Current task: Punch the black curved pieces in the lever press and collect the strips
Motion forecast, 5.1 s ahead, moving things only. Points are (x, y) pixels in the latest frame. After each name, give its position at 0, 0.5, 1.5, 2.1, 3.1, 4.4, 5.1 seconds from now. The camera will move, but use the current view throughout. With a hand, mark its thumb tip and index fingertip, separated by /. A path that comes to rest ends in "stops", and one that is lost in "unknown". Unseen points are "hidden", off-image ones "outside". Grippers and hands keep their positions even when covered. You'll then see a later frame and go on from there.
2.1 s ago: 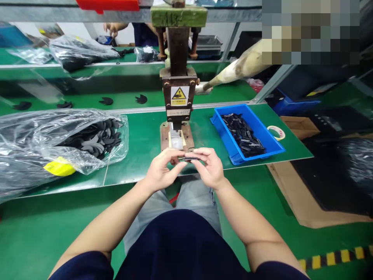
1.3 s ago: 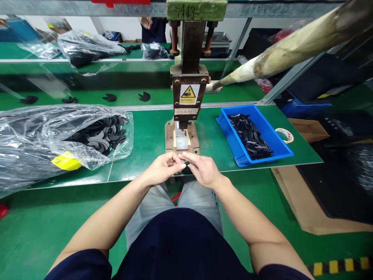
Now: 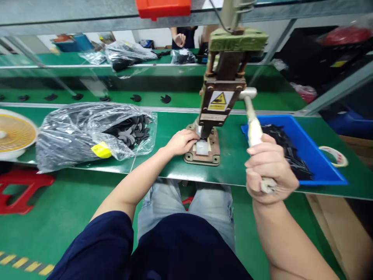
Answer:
black curved piece: hidden hidden hidden hidden (131, 123) (190, 134) (193, 136)
left hand: (195, 142)/(199, 141) (136, 133)/(131, 125) (201, 137)/(192, 136) (205, 139)/(199, 137) (131, 129)/(131, 126) (194, 137)/(189, 138) (197, 138)/(190, 137)

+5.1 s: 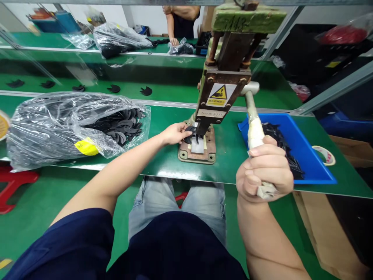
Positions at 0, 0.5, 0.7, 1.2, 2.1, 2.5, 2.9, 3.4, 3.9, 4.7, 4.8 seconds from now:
tape-wrapped press lever: (256, 132) (257, 131) (321, 100) outside stops
thin black strip: hidden hidden hidden (198, 153) (201, 163) hidden hidden hidden hidden hidden hidden
black curved piece: (197, 138) (197, 138) (197, 138) (193, 153) (195, 169) (177, 121) (176, 92) stops
black curved piece: (189, 132) (189, 136) (189, 136) (181, 151) (186, 163) (174, 120) hidden hidden hidden hidden hidden
thin black strip: hidden hidden hidden hidden hidden hidden hidden hidden (273, 155) (235, 163) (213, 167)
left hand: (194, 135)/(186, 134) (196, 135)/(190, 134) (197, 134)/(189, 134) (188, 148)/(178, 150) (192, 155)/(185, 157) (175, 115)/(172, 117) (181, 117)/(178, 119) (174, 140)/(172, 139) (174, 142)/(170, 140) (197, 159)/(196, 150) (205, 172)/(207, 162)
right hand: (248, 175)/(251, 177) (254, 174)/(256, 173) (343, 141)/outside (195, 160)/(197, 150) (200, 166)/(200, 159) (249, 174)/(250, 166) (282, 162)/(283, 155) (266, 160)/(272, 158) (267, 157)/(273, 153) (238, 167)/(240, 159) (220, 173)/(223, 167)

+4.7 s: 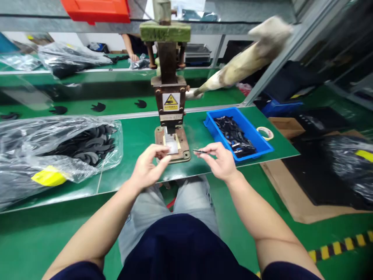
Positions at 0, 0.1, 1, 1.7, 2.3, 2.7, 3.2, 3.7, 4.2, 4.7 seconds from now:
tape-wrapped press lever: (239, 67) (239, 67) (239, 67) (201, 124) (202, 122) (201, 121) (203, 125) (204, 125) (201, 121) (201, 122)
thin black strip: (200, 152) (182, 159) (167, 139) (169, 138) (170, 138) (170, 138) (170, 138) (170, 138) hidden hidden
black curved piece: hidden hidden hidden hidden hidden hidden (149, 140) (165, 138) stops
left hand: (168, 157)/(166, 150) (176, 165)/(176, 156) (160, 141)/(163, 140) (163, 140)/(168, 139) (132, 146)/(132, 142) (93, 143)/(95, 135) (152, 137)/(146, 142) (172, 137)/(165, 138) (154, 143)/(155, 143) (99, 148)/(101, 139)
right hand: (203, 155)/(203, 148) (190, 163)/(191, 158) (237, 109)/(238, 80) (201, 156)/(205, 161) (200, 156)/(205, 160) (200, 156)/(205, 160) (200, 157)/(206, 162) (200, 159)/(205, 162) (199, 156)/(205, 160) (200, 154)/(206, 159)

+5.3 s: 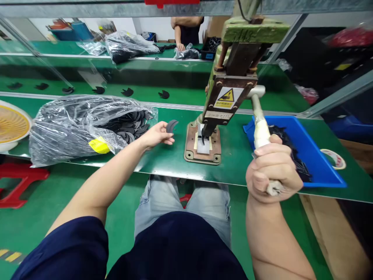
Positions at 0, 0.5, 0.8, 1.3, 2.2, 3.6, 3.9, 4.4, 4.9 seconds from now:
tape-wrapped press lever: (262, 133) (262, 133) (262, 133) (262, 133) (262, 133) (360, 68) stops
black curved piece: (203, 139) (203, 139) (203, 139) (203, 139) (203, 139) (199, 159) (199, 160) (195, 154) (175, 137)
black curved piece: (171, 127) (192, 130) (194, 132) (196, 133) (195, 135) (190, 155) (190, 156) (187, 151) (172, 134)
left hand: (173, 135)/(169, 129) (196, 133)/(188, 134) (199, 135)/(192, 135) (200, 136)/(194, 135) (202, 137)/(194, 134) (199, 154)/(186, 156) (200, 155)/(186, 158) (196, 157)/(188, 143) (177, 131)/(170, 135)
right hand: (253, 170)/(256, 177) (254, 171)/(255, 177) (254, 171)/(256, 177) (255, 174)/(255, 177) (252, 173)/(253, 176) (195, 158)/(197, 156) (197, 159)/(197, 158) (197, 162)/(196, 162) (216, 171)/(215, 157)

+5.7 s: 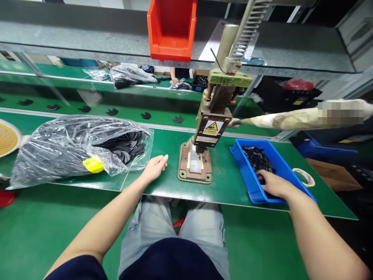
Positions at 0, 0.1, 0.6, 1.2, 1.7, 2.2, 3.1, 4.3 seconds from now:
tape-wrapped press lever: (297, 119) (297, 119) (297, 119) (297, 119) (297, 119) (270, 135) (239, 153) (240, 155)
thin black strip: hidden hidden (270, 179) (203, 195) (192, 163) (196, 158) stops
left hand: (169, 156)/(166, 166) (165, 163)/(163, 171) (166, 166)/(163, 168) (199, 198)/(201, 193) (187, 166)/(188, 164) (191, 158)/(193, 158) (134, 149)/(136, 143) (138, 148)/(138, 145)
right hand: (255, 169)/(262, 171) (255, 166)/(259, 167) (269, 170)/(266, 177) (209, 196)/(205, 207) (236, 169)/(231, 164) unknown

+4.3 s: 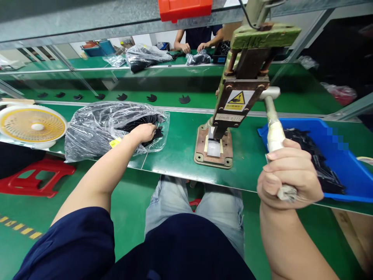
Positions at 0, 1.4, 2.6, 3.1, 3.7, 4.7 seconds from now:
black curved piece: (156, 131) (210, 143) stops
black curved piece: hidden hidden hidden (157, 134) (175, 124) (181, 126)
left hand: (155, 132)/(155, 130) (215, 140)/(212, 138) (161, 137)/(162, 132) (155, 141)/(157, 134) (176, 131)/(171, 130) (180, 124)/(179, 130)

